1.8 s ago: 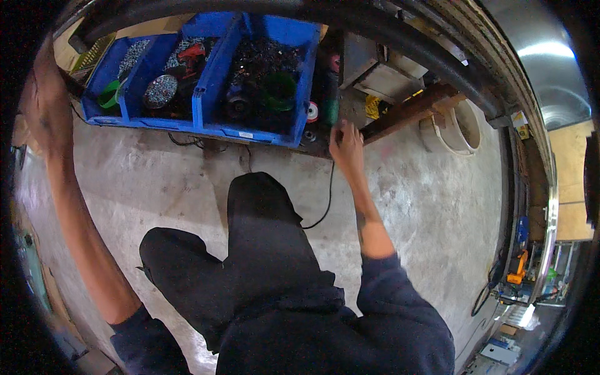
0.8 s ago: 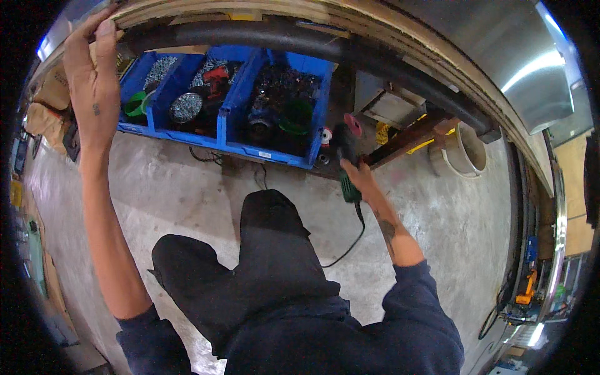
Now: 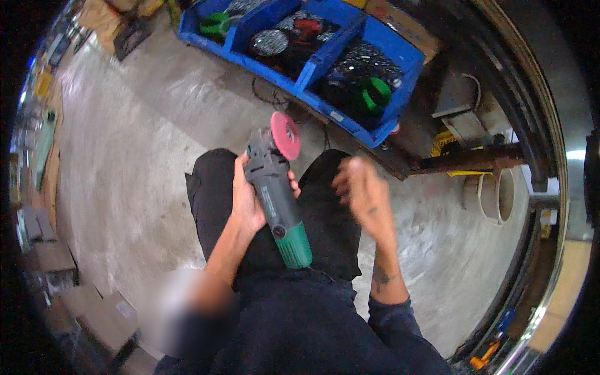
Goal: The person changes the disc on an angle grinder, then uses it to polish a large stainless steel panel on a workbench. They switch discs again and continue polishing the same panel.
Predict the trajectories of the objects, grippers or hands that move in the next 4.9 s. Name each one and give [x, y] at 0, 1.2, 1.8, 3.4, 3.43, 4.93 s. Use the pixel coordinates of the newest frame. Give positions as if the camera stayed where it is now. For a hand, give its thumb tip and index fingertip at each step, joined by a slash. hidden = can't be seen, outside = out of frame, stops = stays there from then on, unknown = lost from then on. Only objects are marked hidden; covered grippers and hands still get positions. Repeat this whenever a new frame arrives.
green and gray angle grinder: [277, 200] [263, 213] stops
pink abrasive disc: [286, 135] hidden [251, 153] [250, 157] [249, 158] [251, 153]
metal lock nut: [291, 134] hidden [257, 151] stops
left hand: [241, 152]/[286, 162] [243, 161]/[276, 158] [239, 154]/[277, 165] stops
right hand: [342, 168]/[340, 170] [245, 163]/[246, 158] [269, 156]/[266, 150] [277, 158]/[268, 151] [276, 161]/[269, 153] [274, 153]/[265, 148]

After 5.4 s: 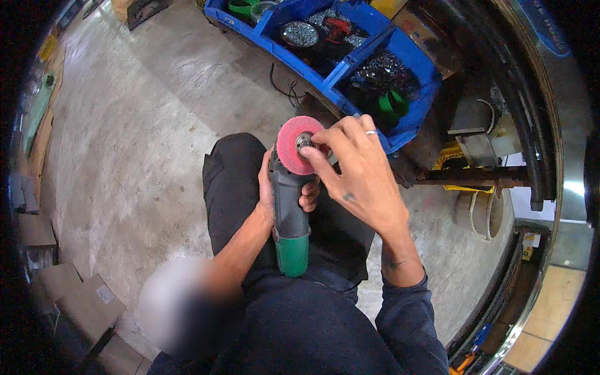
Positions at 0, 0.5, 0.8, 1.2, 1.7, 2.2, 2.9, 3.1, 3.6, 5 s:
green and gray angle grinder: [291, 209] [292, 208] [291, 207] [292, 208] [293, 209] [290, 212] [282, 213] [284, 212] [286, 215] [286, 221]
pink abrasive disc: [303, 145] [304, 146] [304, 145] [305, 147] [305, 147] [294, 149] [292, 149] [332, 119] hidden hidden
left hand: [268, 145]/[312, 164] [269, 145]/[314, 166] [268, 145]/[315, 162] [271, 145]/[315, 167] [270, 148]/[318, 165] [263, 151]/[305, 181] [258, 156]/[304, 165] [261, 154]/[304, 168] [262, 157]/[305, 174] [260, 165]/[303, 182]
right hand: [319, 155]/[319, 142] [322, 152]/[317, 141] [332, 149]/[321, 138] [344, 145]/[324, 140] [319, 162]/[317, 144] [315, 149]/[323, 137] [325, 129]/[318, 143] [362, 109]/[348, 119] [380, 114]/[386, 112] [372, 121]/[376, 119]

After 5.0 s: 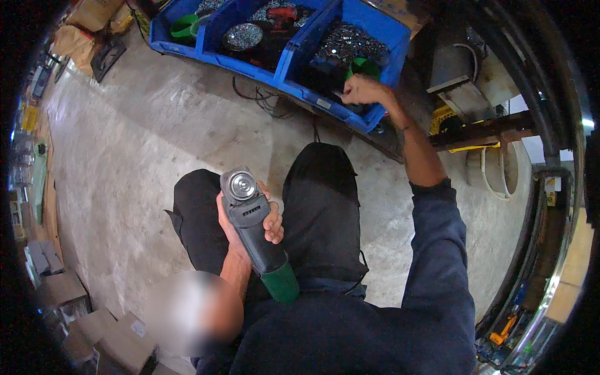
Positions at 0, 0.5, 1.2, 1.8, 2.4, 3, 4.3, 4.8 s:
gray and blue sanding disc: hidden [323, 63] [319, 69] [317, 70] [320, 65] [219, 174] [237, 162] [239, 160]
left hand: [220, 187]/[265, 193] [222, 189]/[265, 196] [211, 209]/[252, 212] [215, 205]/[256, 210] [217, 184]/[257, 188] [215, 187]/[258, 195] [221, 178]/[255, 185] [223, 179]/[257, 184]
right hand: [344, 101]/[349, 97] [330, 74]/[333, 71] [326, 82]/[327, 70] [324, 80]/[328, 69] [320, 80]/[319, 54] [219, 186]/[217, 147] [245, 129]/[253, 125] [244, 145]/[234, 129]

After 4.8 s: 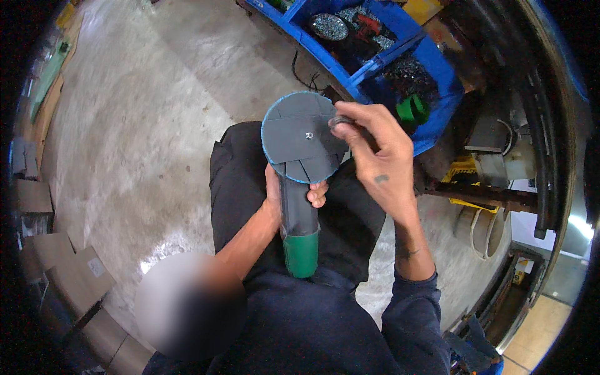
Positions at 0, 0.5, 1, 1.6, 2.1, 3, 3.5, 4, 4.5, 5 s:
green and gray angle grinder: [299, 206] [301, 208] [301, 208] [301, 210] [305, 208] [313, 205] [317, 212] [314, 211] [309, 209] [307, 209]
metal lock nut: [341, 122] [313, 137] [318, 142] [319, 144] [329, 144] [356, 162] [354, 168] [352, 173] [351, 177] hidden
gray and blue sanding disc: [306, 137] [309, 140] [312, 144] [314, 145] [320, 146] [345, 163] [355, 170] [354, 171] [345, 175] [347, 171]
left hand: [277, 148]/[316, 167] [277, 148]/[317, 168] [280, 148]/[320, 168] [283, 150]/[323, 169] [279, 146]/[327, 164] [287, 160]/[325, 158] [302, 166]/[339, 144] [304, 162]/[338, 141] [296, 160]/[331, 144] [299, 155]/[326, 141]
right hand: [343, 128]/[341, 111] [326, 178]/[318, 140] [334, 152]/[329, 127] [341, 133]/[346, 123] [339, 151]/[344, 136] [353, 159]/[361, 158] [353, 170]/[359, 159] [356, 166]/[361, 167] [380, 112]/[365, 125] [352, 120]/[343, 152]

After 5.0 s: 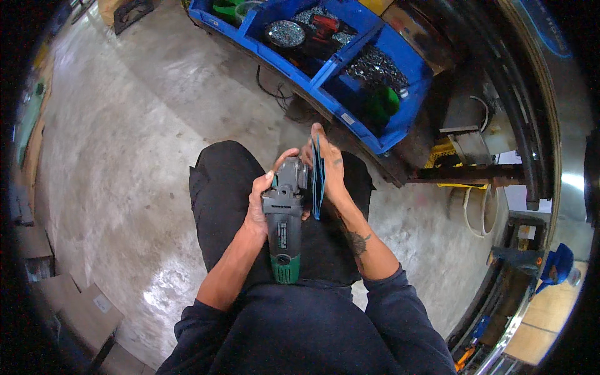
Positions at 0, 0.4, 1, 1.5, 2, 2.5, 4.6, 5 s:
green and gray angle grinder: [284, 220] [289, 225] [284, 226] [318, 207] [424, 211] hidden hidden hidden
gray and blue sanding disc: [318, 177] [328, 184] [318, 184] [324, 139] [394, 117] hidden hidden hidden
left hand: [266, 170]/[293, 150] [277, 177]/[308, 157] [271, 172]/[299, 160] [271, 148]/[303, 138] [443, 163]/[389, 110] unknown
right hand: [315, 126]/[312, 159] [323, 148]/[314, 164] [330, 113]/[317, 151] [370, 162]/[365, 152] [389, 267]/[411, 204] unknown

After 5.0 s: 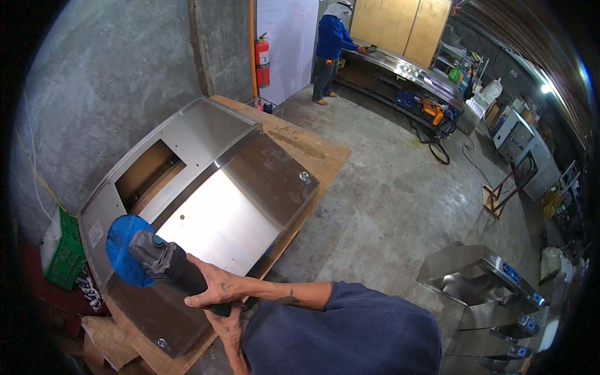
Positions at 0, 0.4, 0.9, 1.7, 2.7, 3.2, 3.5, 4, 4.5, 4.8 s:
green and gray angle grinder: [181, 270] [181, 273] [180, 273] [183, 274] [181, 273] [181, 268] [205, 254] [226, 252] [225, 247] [228, 242]
gray and blue sanding disc: [134, 251] [134, 256] [134, 254] [137, 255] [135, 254] [138, 248] [169, 220] [196, 208] [196, 202] [202, 194]
left hand: [235, 300]/[211, 289] [236, 304]/[213, 293] [237, 301]/[214, 291] [239, 301]/[216, 291] [238, 299]/[214, 289] [235, 300]/[210, 289] [241, 296]/[216, 288] [249, 303]/[227, 289] [240, 318]/[236, 312] [239, 315]/[239, 313]
right hand: [190, 304]/[182, 258] [189, 309]/[175, 265] [188, 308]/[177, 266] [190, 308]/[180, 265] [189, 307]/[180, 263] [183, 297]/[183, 250] [192, 265]/[201, 233] [211, 245]/[219, 230] [211, 238]/[218, 225] [215, 230]/[222, 220]

